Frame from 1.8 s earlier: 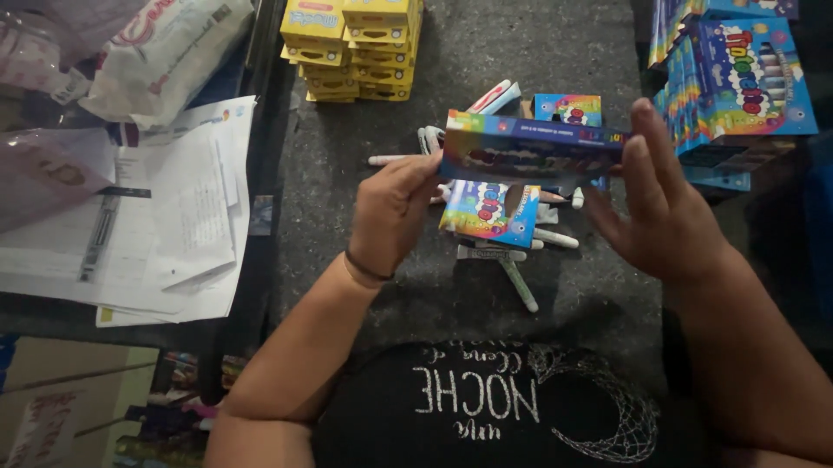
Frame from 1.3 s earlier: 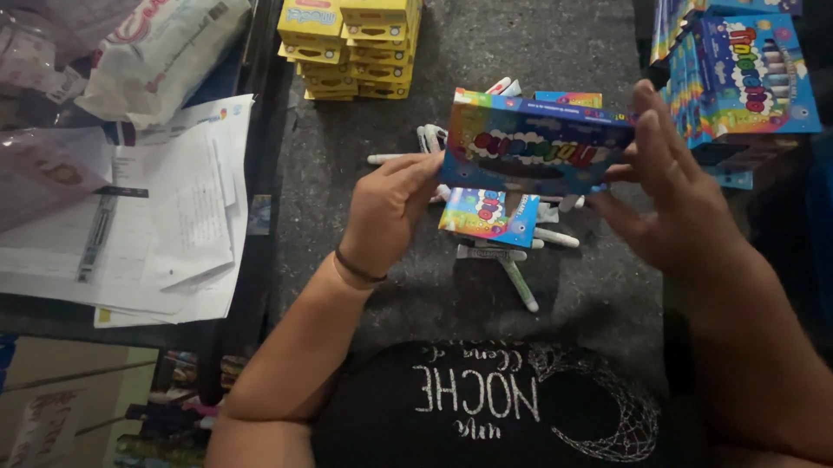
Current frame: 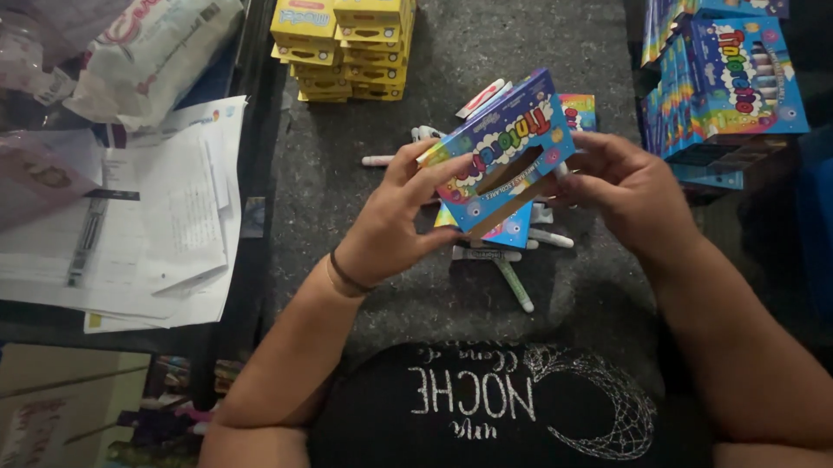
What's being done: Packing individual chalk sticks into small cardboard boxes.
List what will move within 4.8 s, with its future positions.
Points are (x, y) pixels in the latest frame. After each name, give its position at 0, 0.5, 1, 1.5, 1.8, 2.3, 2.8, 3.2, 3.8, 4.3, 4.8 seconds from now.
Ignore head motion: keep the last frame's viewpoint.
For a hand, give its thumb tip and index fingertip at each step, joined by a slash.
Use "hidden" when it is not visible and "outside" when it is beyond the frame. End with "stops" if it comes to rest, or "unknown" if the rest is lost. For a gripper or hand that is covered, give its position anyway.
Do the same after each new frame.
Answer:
blue Tintoretto cardboard box: (501, 156) (455, 107) (435, 105) (414, 85) (422, 102) (426, 123) (362, 144) (345, 204) (325, 215) stops
blue Tintoretto cardboard box: (495, 226) (495, 226) (495, 226) (495, 226) (495, 226) (495, 226) (495, 226) (495, 226) (470, 192) (499, 158) (476, 178)
white chalk stick: (560, 170) (532, 195) (543, 191) (577, 210) (561, 231) stops
left hand: (463, 231)/(465, 163) (446, 197)/(407, 113) (431, 180)/(390, 107) (384, 146)/(333, 88) (398, 152)/(367, 108) (385, 146)/(369, 138) (333, 178)/(319, 127) (344, 239)/(310, 192) (326, 228)/(300, 196) (446, 206)/(453, 178) (460, 197)/(469, 197)
right hand: (563, 184)/(565, 142) (561, 207)/(546, 187) (567, 198)/(557, 169) (602, 217)/(585, 197) (590, 202)/(586, 176) (582, 183)/(580, 162) (574, 177)/(572, 155) (537, 194)/(524, 174) (524, 230)/(484, 202) (561, 194)/(525, 163) (543, 197)/(527, 187)

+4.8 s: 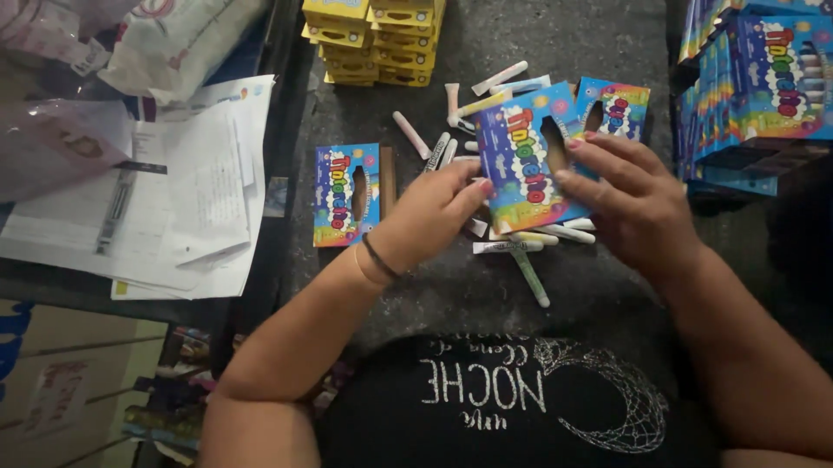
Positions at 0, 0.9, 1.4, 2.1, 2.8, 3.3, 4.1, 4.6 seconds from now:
blue Tintoretto cardboard box: (534, 159) (525, 196) (526, 197) (534, 214) (534, 198) (531, 194) (530, 184) (530, 183)
left hand: (491, 184)/(498, 186) (497, 184)/(481, 174) (483, 171)/(483, 150) (485, 182)/(484, 159) (481, 181)/(479, 158) (477, 171)/(479, 154) (490, 194)/(497, 173) (493, 199)/(497, 174)
right hand: (576, 189)/(561, 178) (578, 208)/(572, 159) (584, 211)/(581, 157) (591, 194)/(581, 177) (594, 196)/(594, 176) (598, 181)/(590, 167) (582, 201)/(587, 175) (584, 197)/(587, 177)

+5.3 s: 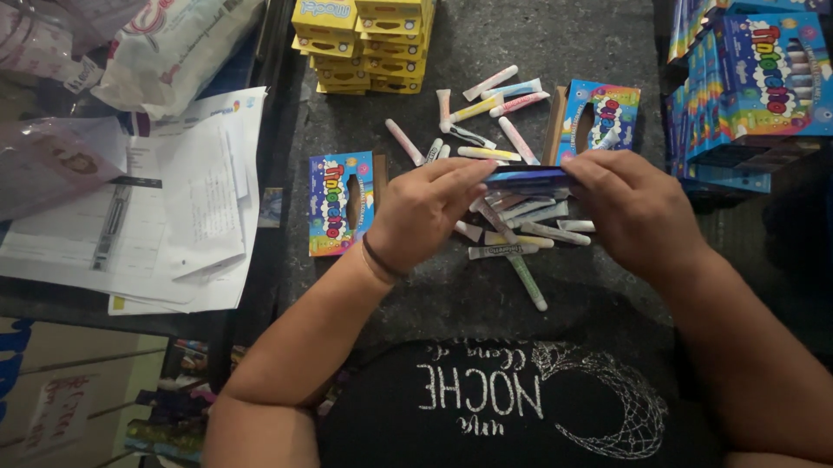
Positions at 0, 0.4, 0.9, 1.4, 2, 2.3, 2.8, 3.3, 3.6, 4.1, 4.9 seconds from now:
blue Tintoretto cardboard box: (521, 177) (517, 174) (518, 167) (521, 167) (523, 171) (521, 177) (517, 176) (515, 181) (514, 177) (516, 176) (528, 156)
left hand: (483, 191)/(494, 163) (482, 184)/(492, 157) (486, 185)/(487, 135) (476, 171)/(488, 132) (484, 183)/(482, 157) (482, 188)/(485, 175) (481, 192)/(474, 176) (475, 199)/(455, 197) (465, 187)/(470, 179) (464, 177)/(470, 170) (519, 183)/(512, 152)
right hand: (573, 187)/(568, 159) (564, 188)/(560, 162) (575, 180)/(561, 135) (577, 173)/(566, 137) (581, 172)/(568, 141) (579, 174)/(562, 144) (573, 183)/(560, 146) (569, 190)/(554, 154) (573, 176)/(561, 146) (577, 175)/(559, 150) (547, 195)/(549, 154)

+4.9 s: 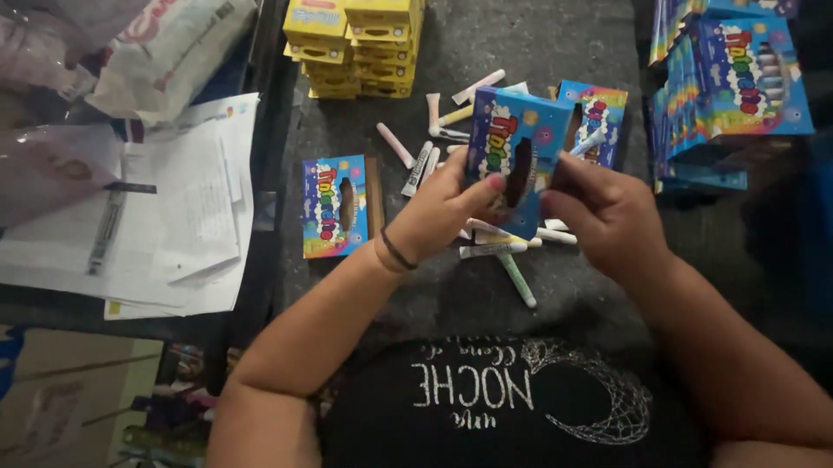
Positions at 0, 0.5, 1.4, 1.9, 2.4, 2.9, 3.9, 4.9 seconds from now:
blue Tintoretto cardboard box: (517, 159) (503, 166) (509, 172) (516, 178) (519, 185) (511, 177) (523, 203) (535, 219)
left hand: (508, 184)/(501, 154) (537, 233)/(461, 128) (523, 237)/(451, 127) (523, 240)/(456, 135) (517, 248)/(467, 130) (518, 234)/(448, 136) (523, 246)/(522, 159) (511, 273)/(511, 159)
right hand: (535, 196)/(536, 156) (527, 212)/(530, 179) (523, 218)/(531, 163) (527, 212)/(538, 163) (537, 214)/(528, 168) (538, 205)/(566, 140) (516, 246)/(513, 233) (594, 188)/(588, 179)

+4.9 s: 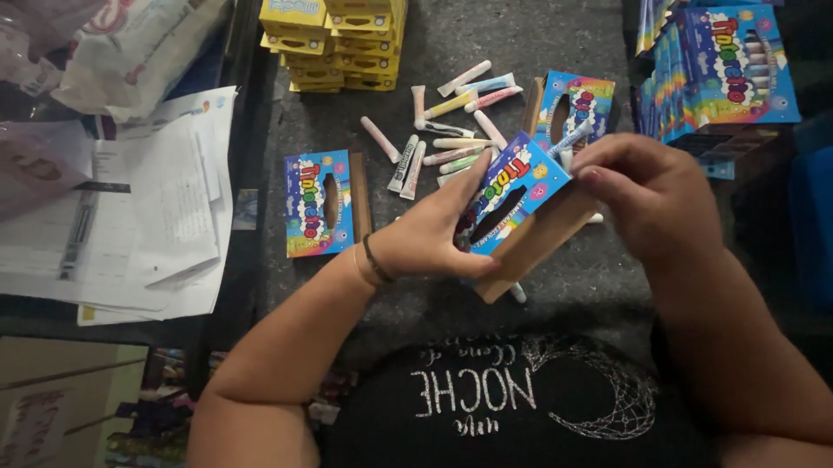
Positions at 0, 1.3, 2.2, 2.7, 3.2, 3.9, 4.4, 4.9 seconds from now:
blue Tintoretto cardboard box: (523, 211) (472, 154) (487, 154) (500, 161) (511, 168) (407, 106) (417, 114) (372, 139)
light blue chalk stick: (570, 139) (570, 139) (570, 139) (570, 139) (570, 139) (549, 149) (559, 151) (547, 170)
left hand: (499, 267)/(497, 149) (502, 188)/(449, 138) (511, 205)/(438, 126) (519, 232)/(445, 117) (517, 245)/(459, 120) (435, 147)/(347, 76) (441, 152)/(360, 85) (398, 179)/(310, 103)
right hand: (582, 178)/(576, 169) (500, 240)/(485, 238) (513, 203)/(517, 186) (520, 194)/(530, 180) (528, 215)/(521, 168) (552, 159)/(547, 130) (553, 156)/(548, 140) (567, 171)/(557, 156)

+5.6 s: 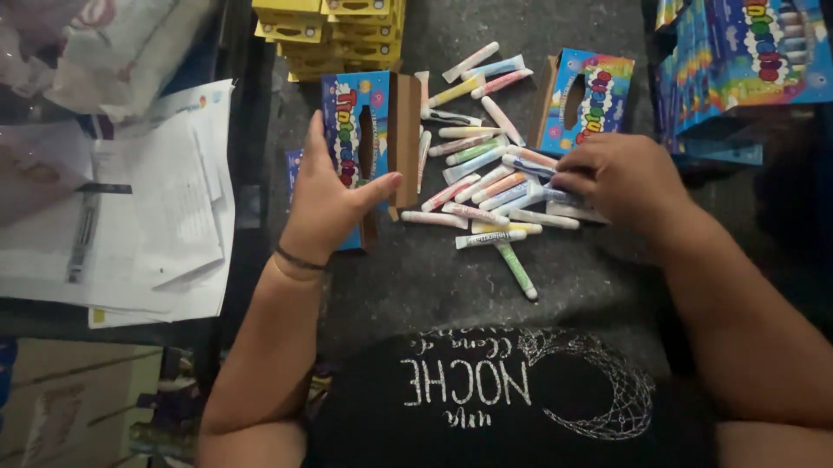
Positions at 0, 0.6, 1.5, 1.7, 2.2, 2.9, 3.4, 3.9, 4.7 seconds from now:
blue Tintoretto cardboard box: (368, 137) (367, 138) (369, 134) (371, 133) (411, 150) (443, 153) (458, 164) (461, 162) (453, 156)
light blue chalk stick: (562, 177) (568, 156) (569, 192) (567, 197) (511, 194) (529, 176) (509, 204) stops
left hand: (397, 176)/(318, 112) (398, 179)/(315, 112) (404, 183)/(321, 109) (404, 184)/(326, 110) (437, 204)/(359, 120) (420, 175)/(411, 140) (435, 187)/(428, 146) (431, 195)/(431, 153) (434, 199)/(432, 145)
right hand: (554, 178)/(559, 171) (589, 167)/(593, 160) (577, 220)/(559, 181) (577, 223)/(560, 190) (544, 214)/(532, 189) (536, 186)/(540, 161) (505, 216)/(509, 187) (514, 219)/(516, 191) (512, 206)/(507, 192)

